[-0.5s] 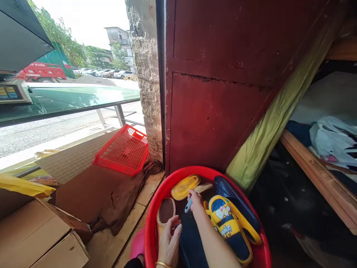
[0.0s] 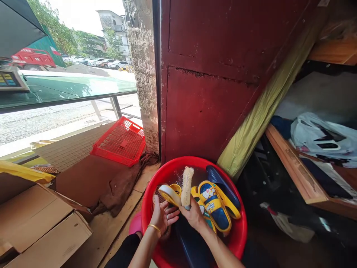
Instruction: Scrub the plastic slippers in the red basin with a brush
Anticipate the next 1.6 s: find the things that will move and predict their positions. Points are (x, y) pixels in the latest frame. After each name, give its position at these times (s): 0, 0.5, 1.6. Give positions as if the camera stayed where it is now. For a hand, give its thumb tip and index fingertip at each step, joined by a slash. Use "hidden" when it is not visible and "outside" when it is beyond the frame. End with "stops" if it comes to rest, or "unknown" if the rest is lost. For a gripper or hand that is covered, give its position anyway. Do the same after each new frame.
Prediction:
scrub brush with pale bristles: (187, 187) (194, 207) (189, 188)
small yellow and blue slipper: (170, 195) (176, 217) (183, 206)
left hand: (158, 195)/(171, 200) (178, 214)/(173, 200) (175, 221)/(177, 200)
right hand: (181, 206)/(181, 199) (198, 230)/(194, 210) (196, 210)/(189, 195)

